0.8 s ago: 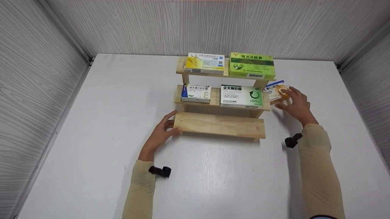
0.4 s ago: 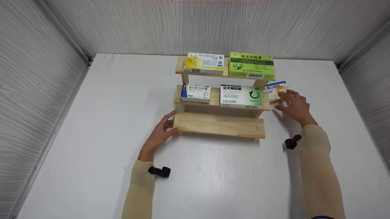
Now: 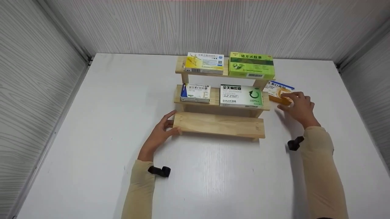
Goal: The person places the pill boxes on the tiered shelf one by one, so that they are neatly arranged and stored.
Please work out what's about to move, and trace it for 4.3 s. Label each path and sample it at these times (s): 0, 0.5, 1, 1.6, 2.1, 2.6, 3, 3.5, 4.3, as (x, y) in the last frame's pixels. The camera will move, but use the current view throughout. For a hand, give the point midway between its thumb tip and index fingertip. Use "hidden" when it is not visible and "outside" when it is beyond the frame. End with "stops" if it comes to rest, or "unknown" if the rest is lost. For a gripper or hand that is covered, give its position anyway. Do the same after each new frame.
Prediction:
white, blue and orange vitamin D box: (278, 92) (280, 91) (280, 92) (290, 105) (295, 120) (271, 130) (237, 129) (211, 124) (196, 121)
right hand: (276, 98) (277, 97) (280, 98) (295, 111) (305, 129) (283, 135) (249, 134) (223, 129) (207, 125)

